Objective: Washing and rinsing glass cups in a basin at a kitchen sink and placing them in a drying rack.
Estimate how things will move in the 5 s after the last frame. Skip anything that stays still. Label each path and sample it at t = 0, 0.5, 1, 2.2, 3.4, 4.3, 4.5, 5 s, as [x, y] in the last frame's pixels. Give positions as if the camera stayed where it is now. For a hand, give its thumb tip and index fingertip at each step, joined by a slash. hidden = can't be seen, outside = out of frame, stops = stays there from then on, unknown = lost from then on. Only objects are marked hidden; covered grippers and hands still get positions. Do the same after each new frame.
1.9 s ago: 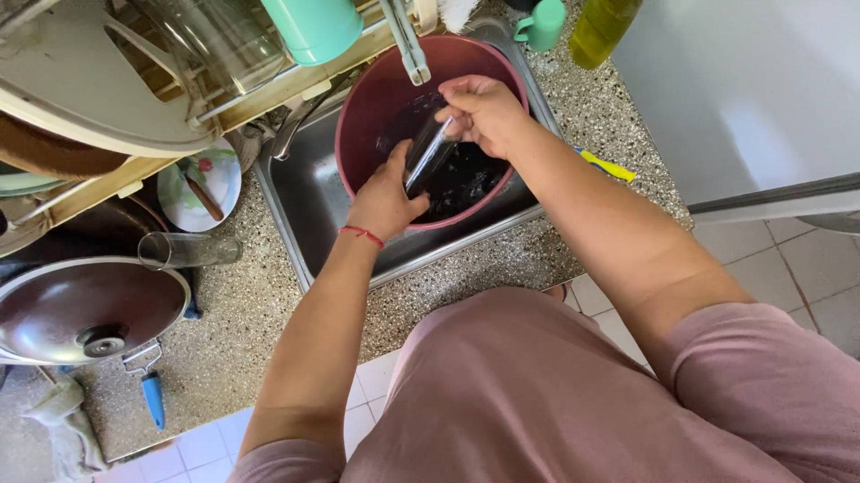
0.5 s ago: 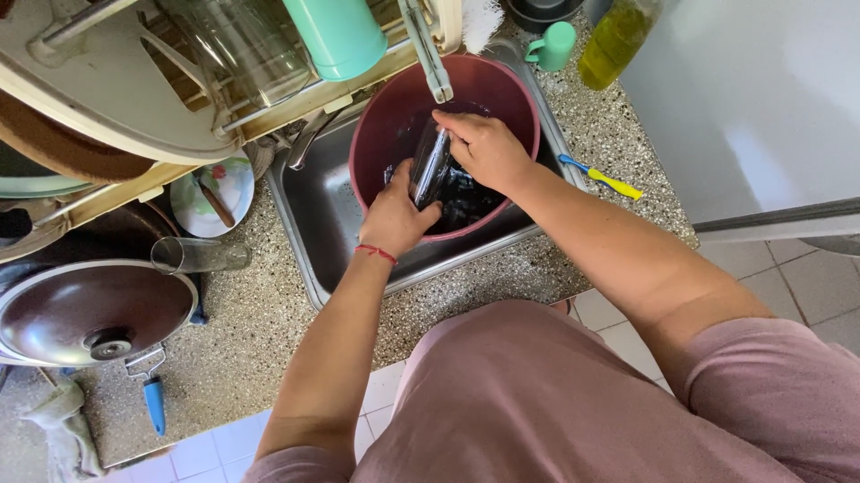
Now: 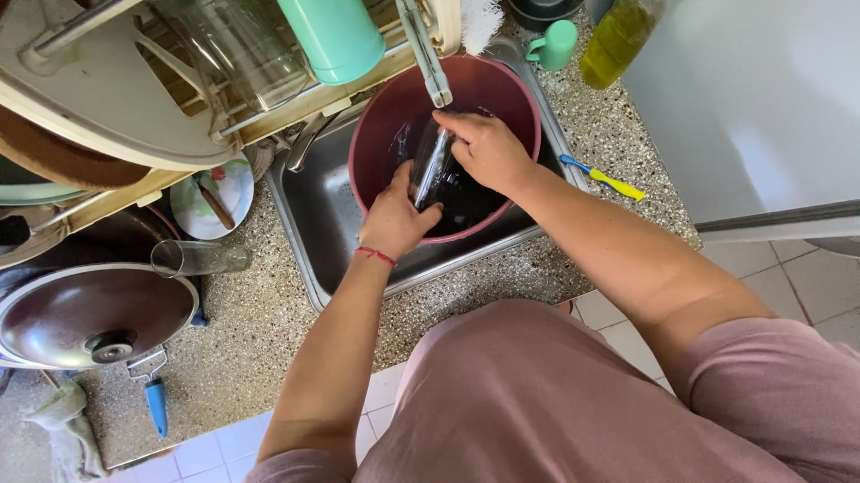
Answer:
tall clear drinking glass: [431, 165] [446, 161] [479, 183] [429, 184] [434, 159] [446, 187] [452, 201] [482, 221]
left hand: [442, 208]/[411, 163] [452, 205]/[432, 168] [471, 227]/[457, 191] [412, 211]/[404, 171] [383, 161]/[416, 162] [482, 247]/[456, 222] [484, 273]/[433, 212] [438, 302]/[465, 250]
right hand: [453, 135]/[432, 113] [469, 134]/[460, 105] [470, 129]/[462, 111] [455, 158]/[438, 169] [467, 110]/[454, 104] [469, 146]/[452, 111] [446, 171]/[454, 122] [520, 162]/[453, 134]

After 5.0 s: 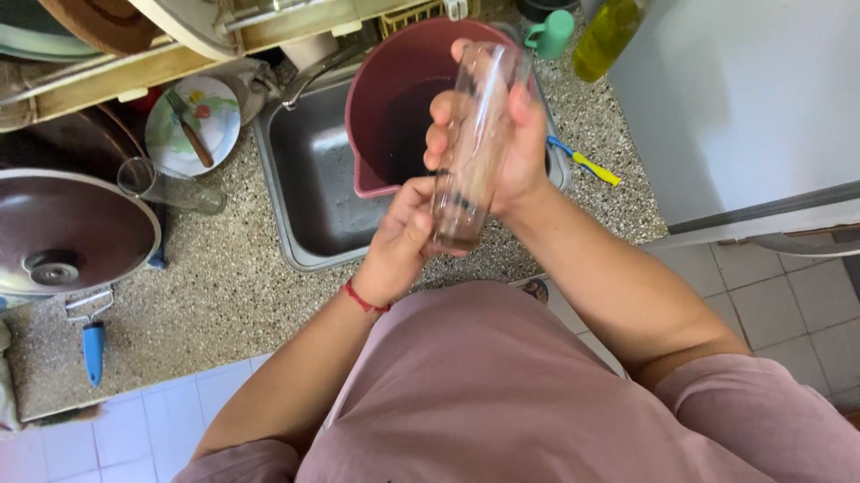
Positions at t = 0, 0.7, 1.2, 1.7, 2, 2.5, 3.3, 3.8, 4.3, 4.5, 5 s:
tall clear drinking glass: [476, 145] [515, 141] [511, 139] [405, 138] [383, 133] [396, 138] [393, 153] [401, 142] [371, 148] [385, 147] [383, 115]
left hand: [425, 217]/[453, 185] [506, 218]/[506, 192] [530, 206]/[470, 173] [444, 212]/[397, 172] [421, 213]/[379, 170] [420, 230]/[406, 172] [415, 242]/[416, 192] [420, 222]/[386, 170] [407, 235]/[403, 192] [412, 233]/[401, 182] [397, 199]/[339, 118]
right hand: [519, 84]/[457, 54] [572, 61]/[481, 78] [527, 111]/[493, 71] [419, 188]/[415, 74] [390, 192]/[399, 68] [414, 130]/[423, 61] [464, 56]/[417, 61] [451, 92]/[429, 61] [422, 98]/[421, 45] [448, 80]/[425, 31] [470, 62]/[412, 37]

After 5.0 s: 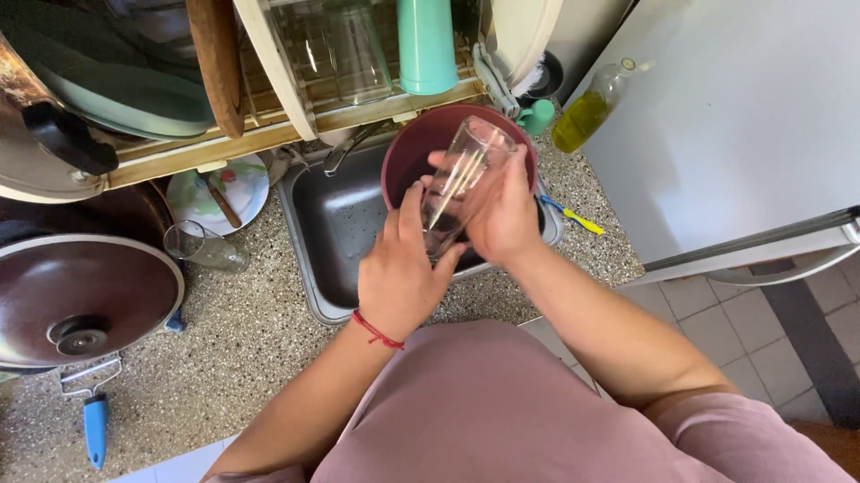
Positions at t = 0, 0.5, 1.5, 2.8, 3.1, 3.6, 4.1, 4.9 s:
tall clear drinking glass: [464, 185] [481, 200] [442, 214] [251, 221] stops
left hand: [459, 252]/[415, 186] [482, 272]/[422, 182] [440, 261]/[417, 238] [286, 290]/[267, 280] [339, 303]/[328, 280] [449, 227]/[450, 216] [446, 237]/[433, 227] [443, 225]/[429, 218]
right hand: [526, 145]/[473, 125] [523, 149]/[455, 168] [476, 181]/[467, 183] [248, 236]/[252, 193] [269, 247]/[266, 195] [504, 256]/[494, 245] [601, 272]/[596, 261] [591, 277]/[582, 269]

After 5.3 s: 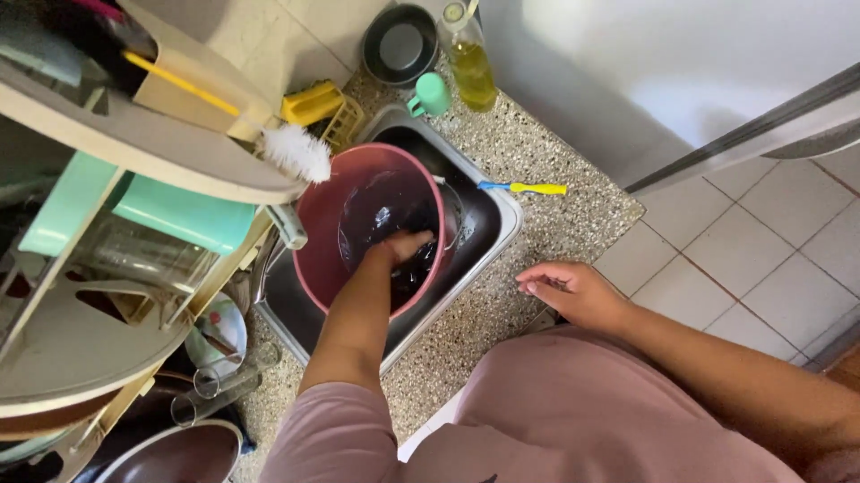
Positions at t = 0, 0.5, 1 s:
dark cup: hidden [410, 259] [377, 243]
left hand: [440, 237]/[420, 244] [412, 278]/[387, 253] [377, 271]/[357, 254]
right hand: [531, 285]/[516, 281] [465, 300]/[449, 297] [378, 210]/[388, 182]

